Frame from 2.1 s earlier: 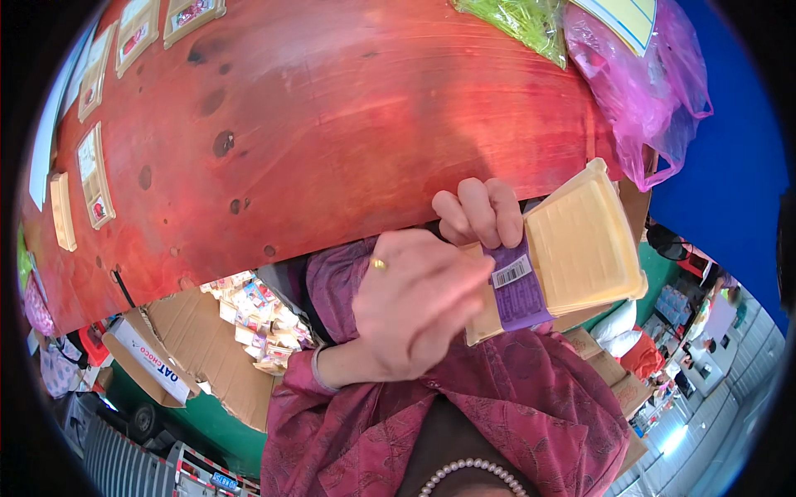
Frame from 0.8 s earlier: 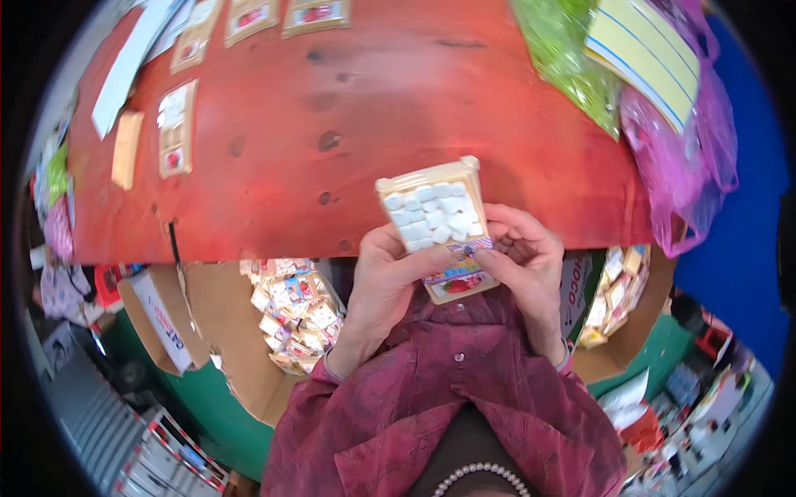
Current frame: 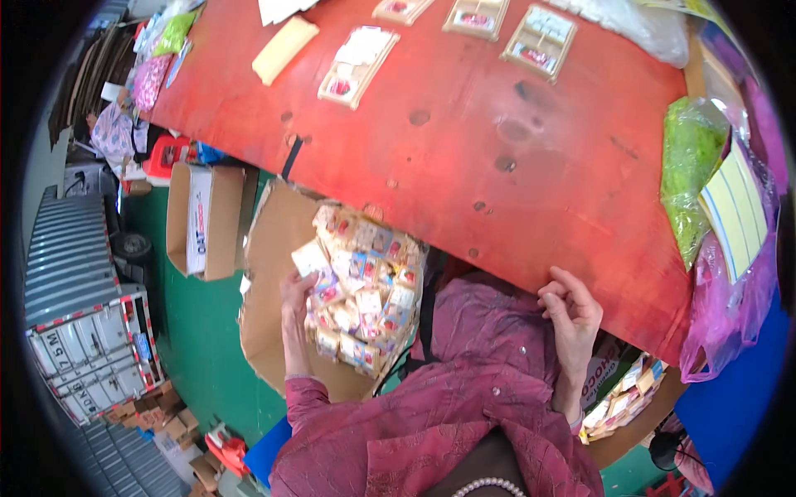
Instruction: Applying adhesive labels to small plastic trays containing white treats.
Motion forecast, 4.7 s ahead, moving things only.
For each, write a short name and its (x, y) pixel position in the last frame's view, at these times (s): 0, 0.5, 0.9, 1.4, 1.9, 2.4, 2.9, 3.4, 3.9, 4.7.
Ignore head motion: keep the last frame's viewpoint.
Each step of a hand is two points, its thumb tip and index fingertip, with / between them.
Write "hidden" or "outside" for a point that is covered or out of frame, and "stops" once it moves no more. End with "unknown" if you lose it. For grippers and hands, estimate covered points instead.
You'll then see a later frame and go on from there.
beige plastic tray of white treats: (358, 66) (358, 66) (358, 66) (440, 102) (548, 138) (552, 147) stops
stack of adhesive label sheets: (735, 211) (735, 211) (735, 211) (735, 211) (736, 204) (676, 257) (618, 308) (600, 317) (591, 323) (655, 301)
purple adhesive label strip: hidden hidden hidden (772, 194) (764, 185) (740, 229) (700, 310) (680, 298) (671, 299) (716, 388)
left hand: (315, 275)/(314, 265) (302, 227)/(304, 228) (347, 61)/(334, 33) (447, 123)/(442, 88) (553, 154)/(563, 111) (682, 202)/(683, 192) (618, 276)/(627, 273) (615, 296)/(626, 293) (611, 295)/(611, 295) (653, 259)/(656, 256)
right hand: (548, 295)/(553, 269) (542, 293)/(547, 269) (540, 295)/(546, 273) (671, 273)/(686, 261) (722, 240)/(735, 217) (653, 311)/(668, 287) (632, 282)/(663, 256) (629, 299)/(648, 275) (634, 305)/(643, 290) (714, 425)/(726, 408)

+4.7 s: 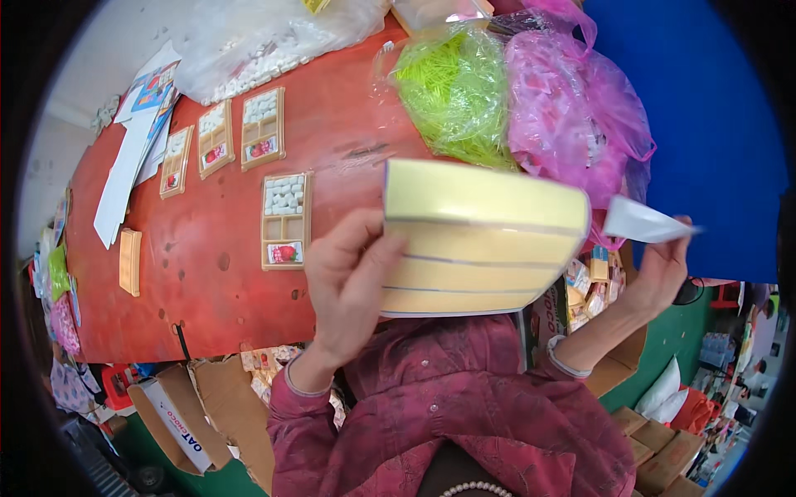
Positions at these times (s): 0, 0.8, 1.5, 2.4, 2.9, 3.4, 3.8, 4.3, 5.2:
beige plastic tray of white treats: (286, 220) (286, 220) (286, 220) (286, 220) (286, 220) (286, 220) (382, 237) (349, 307) (347, 295)
stack of adhesive label sheets: (479, 239) (501, 123) stops
purple adhesive label strip: (647, 222) (596, 282) (535, 239) (393, 280) (375, 250) (375, 243) (374, 244) (346, 316) (352, 311)
left hand: (393, 234)/(401, 226) (278, 225)/(260, 204) (443, 328)/(413, 263) (359, 293)/(345, 278) (341, 252)/(330, 243) (346, 247)/(336, 242) (348, 246)/(335, 245) (328, 337)/(313, 335) (343, 340)/(300, 329)
right hand: (684, 243)/(681, 220) (649, 244)/(645, 234) (578, 241)/(568, 240) (440, 299)/(444, 265) (411, 257)/(425, 232) (407, 250)/(423, 229) (408, 250)/(424, 228) (374, 316)/(381, 283) (392, 305)/(418, 295)

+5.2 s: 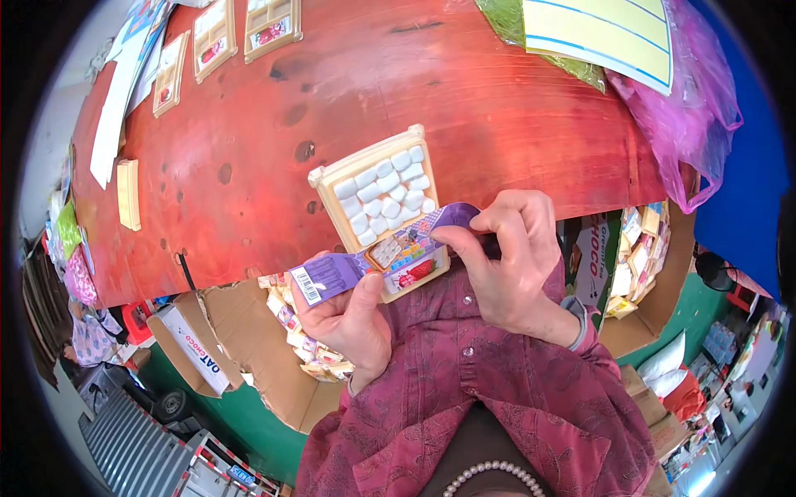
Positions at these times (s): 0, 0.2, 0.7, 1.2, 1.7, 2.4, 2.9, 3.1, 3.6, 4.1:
beige plastic tray of white treats: (386, 217) (390, 212) (451, 230) (552, 332) (553, 328) (562, 316) (565, 278) (548, 263) (365, 269) (289, 313)
stack of adhesive label sheets: (599, 31) (599, 31) (599, 31) (599, 31) (599, 31) (599, 31) (599, 31) (599, 31) (599, 31) outside
purple adhesive label strip: (396, 250) (401, 247) (376, 287) (506, 313) (506, 313) (527, 313) (532, 292) (512, 278) (393, 293) (302, 314)
left hand: (374, 272)/(318, 257) (378, 272)/(318, 258) (410, 300)/(344, 267) (483, 347)/(497, 313) (504, 307)/(492, 238) (522, 322)/(524, 232) (515, 275)/(507, 200) (499, 288)/(475, 223) (355, 285)/(344, 250) (285, 322)/(283, 314)
right hand: (442, 229)/(480, 222) (448, 231)/(476, 216) (467, 265)/(451, 240) (551, 294)/(522, 306) (560, 285)/(524, 293) (570, 267)/(517, 291) (558, 251)/(517, 260) (543, 243)/(508, 241) (453, 259)/(447, 230) (631, 82)/(630, 34)

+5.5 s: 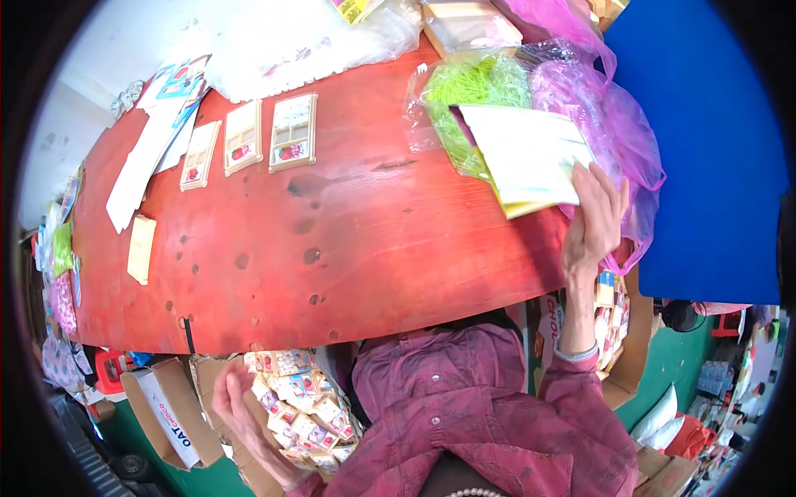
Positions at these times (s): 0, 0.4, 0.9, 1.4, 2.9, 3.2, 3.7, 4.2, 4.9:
beige plastic tray of white treats: (292, 132) (292, 132) (292, 132) (292, 132) (292, 132) (292, 132) (292, 132) (292, 132) (350, 173)
stack of adhesive label sheets: (527, 158) (455, 273) (461, 290) (451, 227) (487, 240) (490, 235) (576, 151) (533, 111) (533, 111)
pink adhesive label strip: hidden hidden hidden (456, 281) (466, 279) (472, 281) (639, 279) (645, 304) (607, 319)
left hand: (232, 377)/(241, 368) (375, 251)/(393, 235) (389, 311)/(404, 281) (353, 288)/(377, 267) (431, 286)/(442, 262) (431, 289)/(434, 267) (446, 217)/(452, 201) (473, 112)/(464, 91) (356, 188)/(347, 167)
right hand: (578, 193)/(569, 173) (493, 317)/(487, 310) (515, 281)/(526, 237) (507, 282)/(501, 273) (454, 288)/(453, 279) (476, 285)/(474, 279) (670, 297)/(674, 282) (670, 310)/(671, 293) (639, 276)/(640, 265)

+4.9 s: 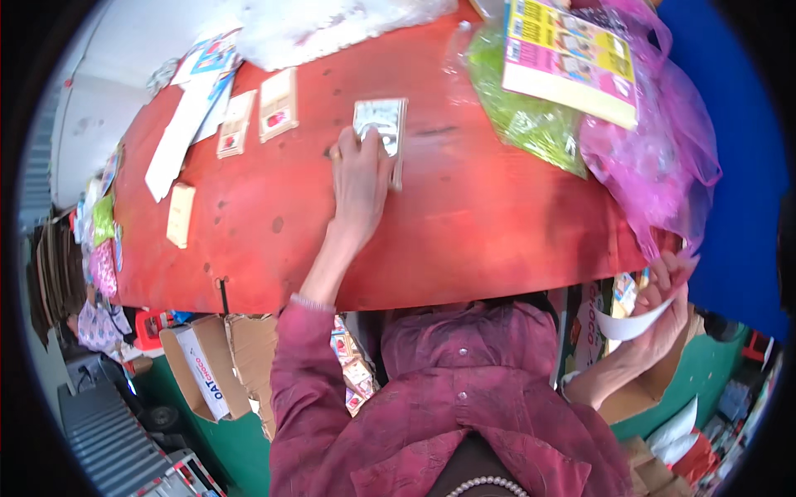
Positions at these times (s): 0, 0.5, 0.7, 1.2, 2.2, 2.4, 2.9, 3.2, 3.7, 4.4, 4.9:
beige plastic tray of white treats: (379, 142) (467, 227) (466, 226) (466, 226) (466, 226) (466, 226) (461, 230) (423, 268) (400, 292) (413, 287) (506, 364)
pink adhesive label strip: (641, 319) (618, 282) (602, 270) (489, 275) (464, 241) (465, 241) (462, 246) (423, 286) (405, 309) (415, 323) (484, 347)
left hand: (385, 158)/(376, 136) (477, 258)/(460, 222) (529, 332)/(529, 264) (466, 300)/(473, 250) (432, 233)/(426, 224) (435, 234)/(427, 223) (432, 243)/(425, 237) (399, 289)/(386, 280) (380, 323)/(367, 311) (389, 334)/(360, 310) (453, 407)/(469, 382)
right hand: (680, 278)/(683, 266) (663, 259)/(657, 245) (629, 281)/(620, 275) (518, 297)/(537, 271) (497, 244)/(511, 220) (496, 241)/(511, 218) (490, 243)/(510, 222) (454, 280)/(469, 252) (430, 298)/(445, 264) (446, 317)/(454, 296) (501, 347)/(485, 347)

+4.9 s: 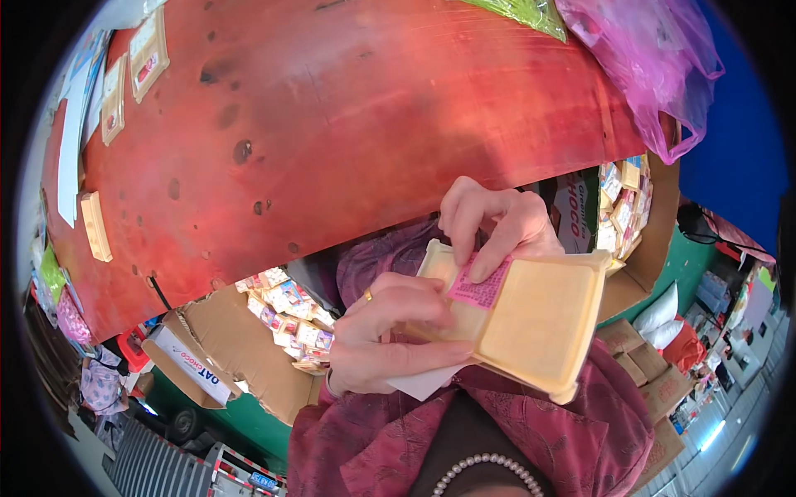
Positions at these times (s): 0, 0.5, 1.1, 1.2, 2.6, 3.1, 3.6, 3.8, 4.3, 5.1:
beige plastic tray of white treats: (516, 313) (522, 333) (511, 337) (511, 337) hidden hidden hidden hidden hidden hidden
stack of adhesive label sheets: outside outside outside outside outside outside (471, 58) (462, 85) (534, 114) (539, 123)
pink adhesive label strip: (476, 286) (471, 330) (470, 313) (470, 313) hidden hidden hidden hidden hidden hidden
left hand: (449, 375)/(465, 342) (456, 363)/(454, 310) (465, 300)/(454, 239) (466, 300)/(456, 240) (289, 348)/(282, 338) (251, 309)/(243, 293) (368, 76)/(403, 63) (391, 119)/(394, 100) (453, 190)/(457, 166) (458, 195)/(464, 170)
right hand: (502, 286)/(475, 283) (536, 319)/(510, 311) (509, 296)/(499, 304) (510, 296)/(499, 303) outside outside (505, 178)/(509, 145) (493, 171)/(507, 103) (461, 174)/(457, 122) (470, 184)/(456, 150)

